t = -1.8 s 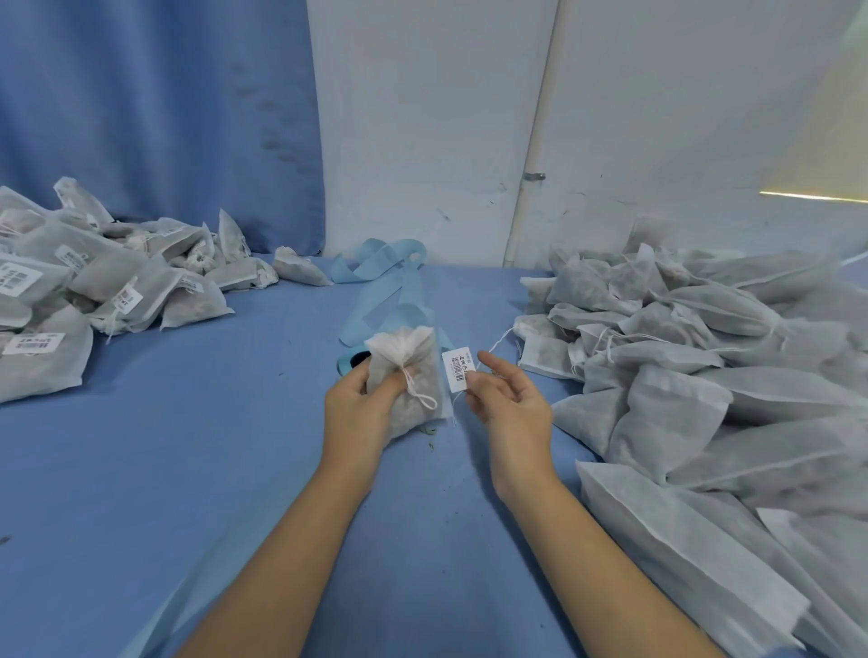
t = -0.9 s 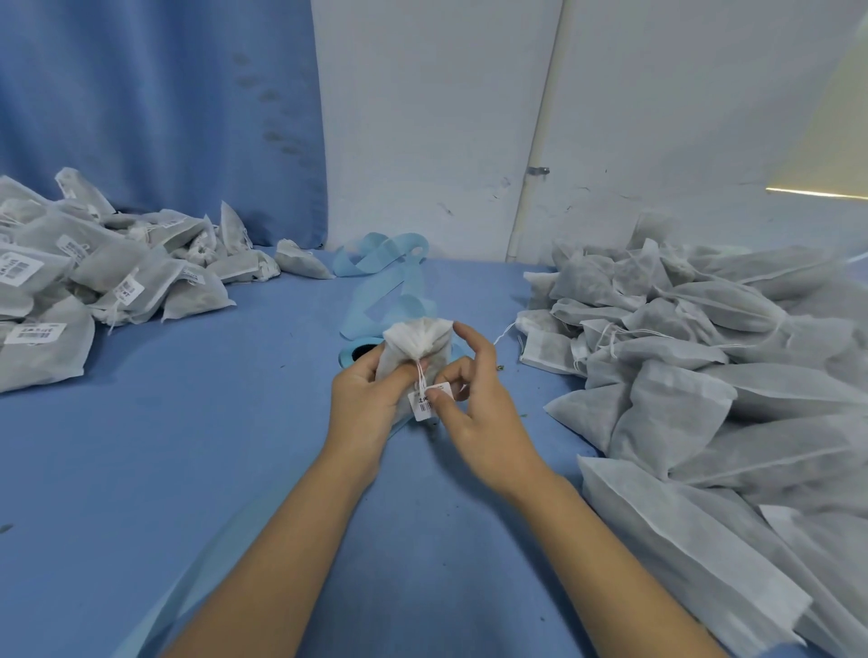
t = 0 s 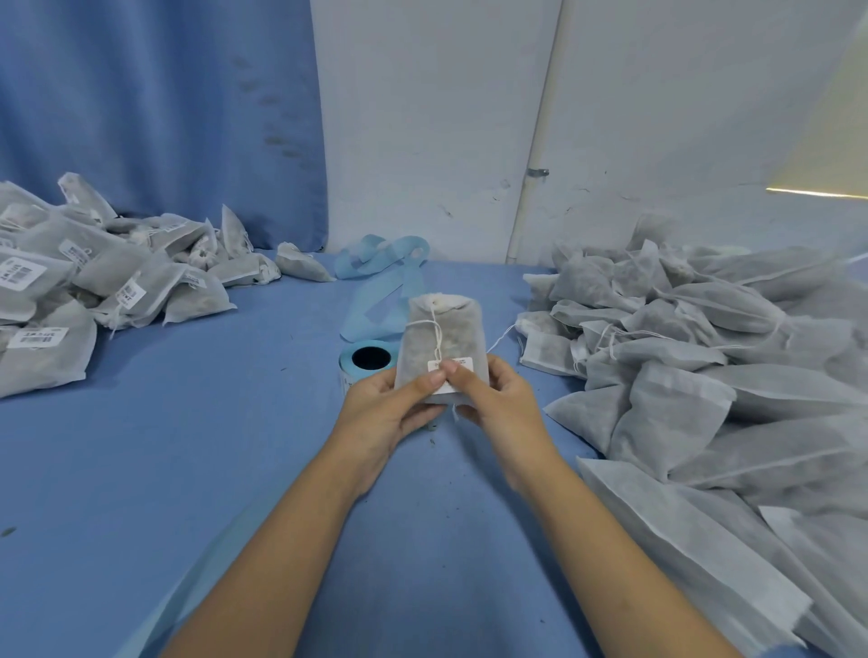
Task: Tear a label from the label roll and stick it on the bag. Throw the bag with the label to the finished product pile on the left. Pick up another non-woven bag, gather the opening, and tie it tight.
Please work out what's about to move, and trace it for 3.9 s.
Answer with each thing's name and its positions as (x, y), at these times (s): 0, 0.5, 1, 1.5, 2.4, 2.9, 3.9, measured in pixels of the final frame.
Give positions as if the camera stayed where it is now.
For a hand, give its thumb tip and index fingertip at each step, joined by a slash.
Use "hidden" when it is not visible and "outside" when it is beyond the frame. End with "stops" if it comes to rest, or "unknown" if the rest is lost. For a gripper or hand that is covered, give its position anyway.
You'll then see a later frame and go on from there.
white non-woven drawstring bag: (442, 346) (437, 344) (76, 278) (116, 312) stops
white barcode label: (450, 376) (443, 370) (41, 272) (87, 310) stops
white non-woven drawstring bag: (549, 349) (549, 349) (549, 349) (546, 344) (485, 362) (478, 373) (488, 371)
left hand: (441, 370)/(446, 363) (425, 363)/(439, 361) (377, 326)/(374, 329) (438, 363)/(455, 350) (447, 384)/(455, 368) (441, 387)/(452, 402) (441, 414)/(466, 377)
right hand: (446, 361)/(445, 367) (460, 358)/(439, 358) (464, 387)/(458, 370) (528, 360)/(533, 349) (494, 387)/(472, 371) (464, 392)/(483, 394) (456, 388)/(453, 386)

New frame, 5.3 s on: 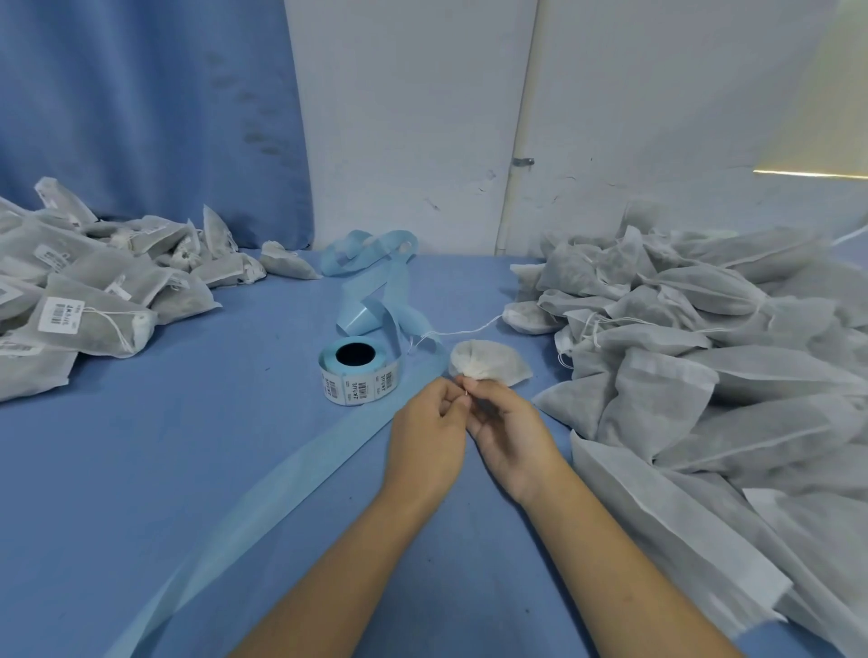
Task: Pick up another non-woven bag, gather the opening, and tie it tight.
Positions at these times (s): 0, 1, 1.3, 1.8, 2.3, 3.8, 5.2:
white non-woven drawstring bag: (488, 362) (479, 352) (472, 348) (446, 346) (456, 364) (462, 370) (452, 368)
left hand: (460, 396)/(470, 413) (443, 417)/(446, 422) (445, 412)/(453, 400) (435, 401)/(441, 400) (450, 395)/(457, 409) (415, 384)/(431, 384) (420, 426)/(442, 400)
right hand: (457, 386)/(455, 384) (468, 384)/(472, 406) (464, 387)/(466, 404) (464, 406)/(444, 373) (467, 386)/(455, 372) (446, 393)/(420, 396) (472, 375)/(463, 361)

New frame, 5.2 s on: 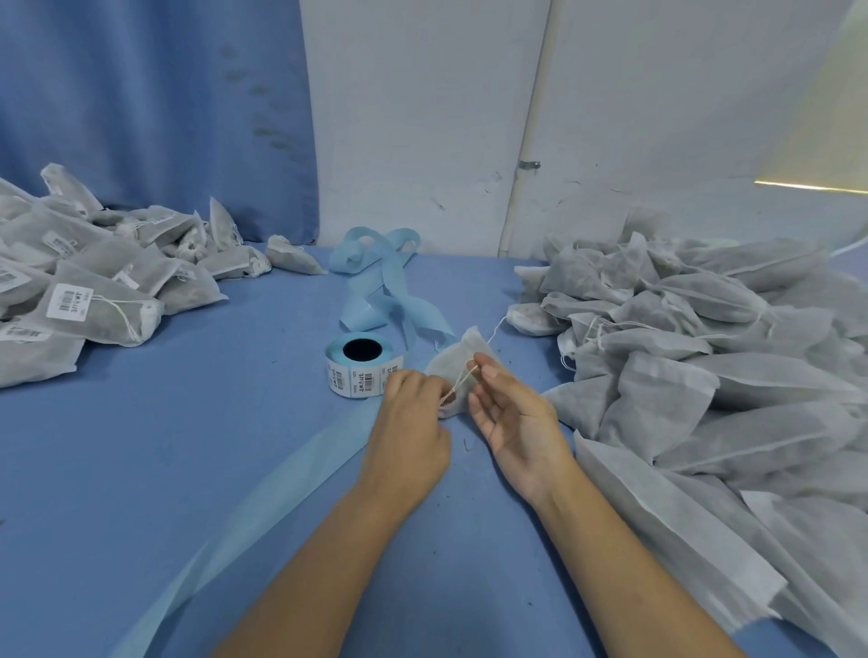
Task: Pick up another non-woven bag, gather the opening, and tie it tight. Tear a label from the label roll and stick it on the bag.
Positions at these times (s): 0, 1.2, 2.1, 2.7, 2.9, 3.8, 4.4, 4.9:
white non-woven drawstring bag: (458, 366) (442, 358) (411, 364) (380, 410) (381, 409) (409, 417) (410, 418) (404, 393)
white barcode label: hidden hidden hidden hidden hidden (439, 373) (459, 371) (477, 357)
label roll with blue backing: (362, 365) (362, 365) (362, 365) (359, 355) (359, 354) (379, 361) (381, 362) (373, 363)
left hand: (425, 422)/(447, 398) (414, 367)/(387, 302) (403, 350)/(403, 346) (345, 385)/(375, 365) (346, 386)/(375, 367) (385, 401)/(404, 402) (387, 401)/(408, 397) (388, 379)/(405, 339)
right hand: (480, 373)/(470, 359) (452, 378)/(447, 376) (422, 403)/(448, 371) (408, 410)/(415, 349) (405, 389)/(402, 354) (444, 383)/(444, 358) (458, 369)/(451, 367) (487, 369)/(486, 357)

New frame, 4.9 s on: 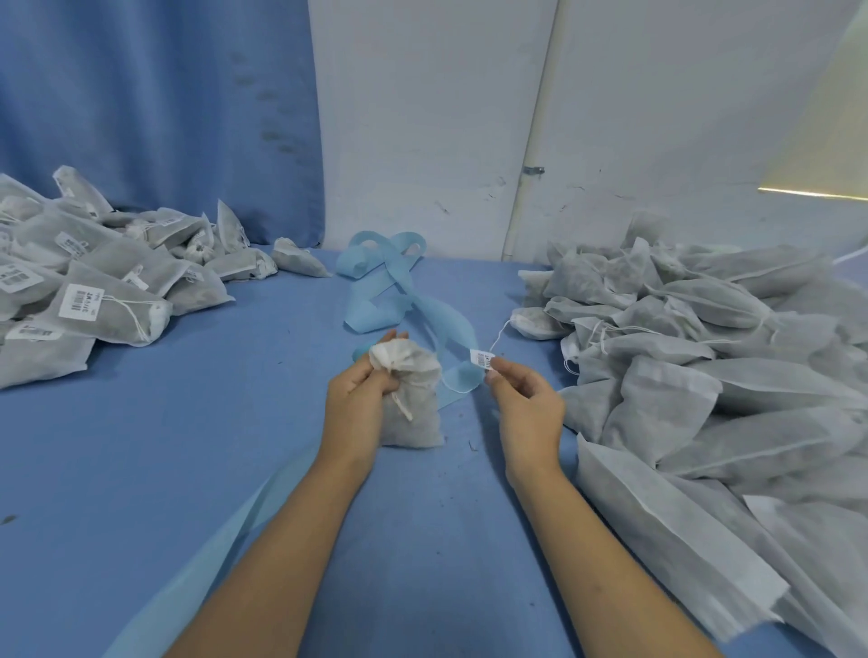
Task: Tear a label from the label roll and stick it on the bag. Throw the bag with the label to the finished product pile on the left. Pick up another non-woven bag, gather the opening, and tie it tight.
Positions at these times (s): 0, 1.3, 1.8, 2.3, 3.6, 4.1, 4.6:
white non-woven drawstring bag: (408, 395) (430, 374) (455, 353) (451, 357) (164, 236) stops
white barcode label: (481, 360) (444, 399) (466, 373) (454, 373) (159, 234) stops
white non-woven drawstring bag: (651, 350) (651, 350) (651, 350) (651, 350) (664, 347) (654, 321) (493, 343)
left hand: (393, 381)/(410, 341) (429, 363)/(415, 327) (454, 369)/(455, 359) (441, 380)/(454, 377) (608, 358)/(650, 351) (548, 359)/(588, 321) (440, 398)/(460, 369)
right hand: (491, 372)/(490, 360) (418, 396)/(461, 320) (443, 368)/(448, 368) (464, 358)/(452, 367) unknown

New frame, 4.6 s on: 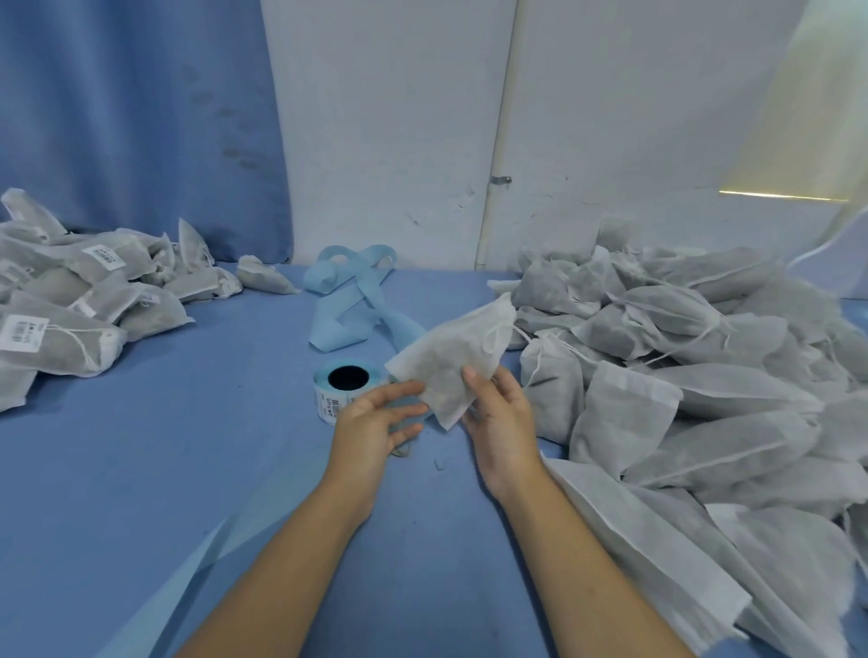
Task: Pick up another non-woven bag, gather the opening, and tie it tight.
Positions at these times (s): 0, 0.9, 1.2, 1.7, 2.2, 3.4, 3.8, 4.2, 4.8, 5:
white non-woven drawstring bag: (454, 358) (432, 371) (438, 380) (428, 368) (435, 366) (438, 368) (447, 366) (442, 367) (411, 351) (406, 357)
left hand: (404, 417)/(423, 387) (415, 387)/(432, 390) (417, 400)/(442, 409) (415, 394)/(438, 428) (427, 417)/(430, 452) (441, 416)/(460, 419) (447, 414)/(458, 430) (427, 407)/(425, 418) (444, 414)/(447, 427) (446, 413)/(451, 423)
right hand: (461, 368)/(462, 364) (459, 408)/(445, 358) (473, 393)/(459, 407) (421, 389)/(399, 395) (434, 391)/(425, 392) (435, 390)/(423, 394) (447, 394)/(440, 390) (453, 388)/(443, 397) (467, 415)/(454, 363) (477, 406)/(456, 356)

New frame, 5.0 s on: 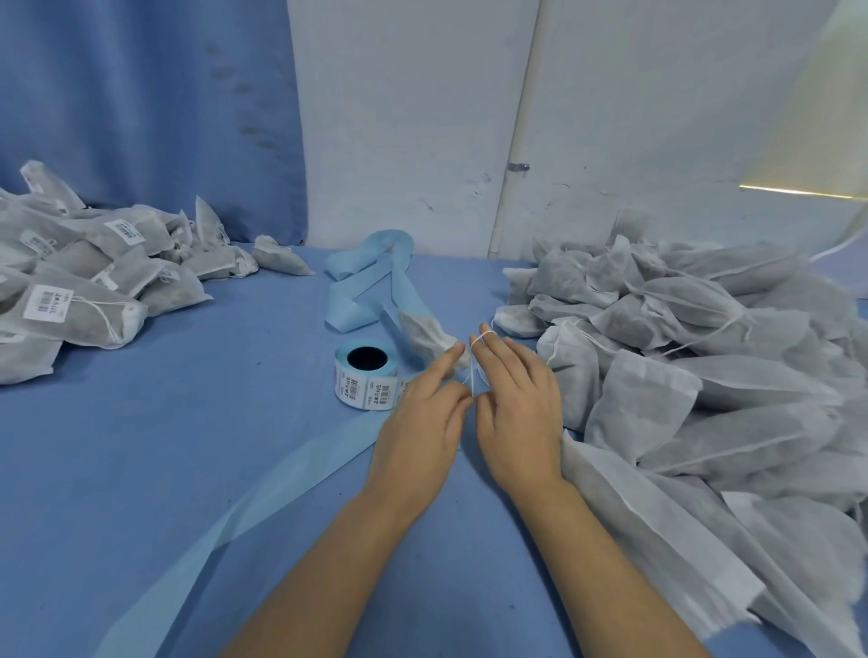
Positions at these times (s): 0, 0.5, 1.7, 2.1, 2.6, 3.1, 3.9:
white non-woven drawstring bag: (429, 338) (436, 356) (432, 349) (433, 348) (432, 347) (432, 349) (436, 339)
left hand: (465, 395)/(468, 405) (462, 394)/(475, 400) (429, 374)/(442, 379) (431, 374)/(448, 383) (430, 372)/(440, 379) (433, 374)/(441, 380) (403, 348)/(419, 309)
right hand: (495, 389)/(476, 340) (481, 367)/(480, 351) (445, 384)/(440, 389) (463, 370)/(458, 377) (467, 368)/(471, 376) (475, 367)/(482, 377) (468, 379)/(484, 381)

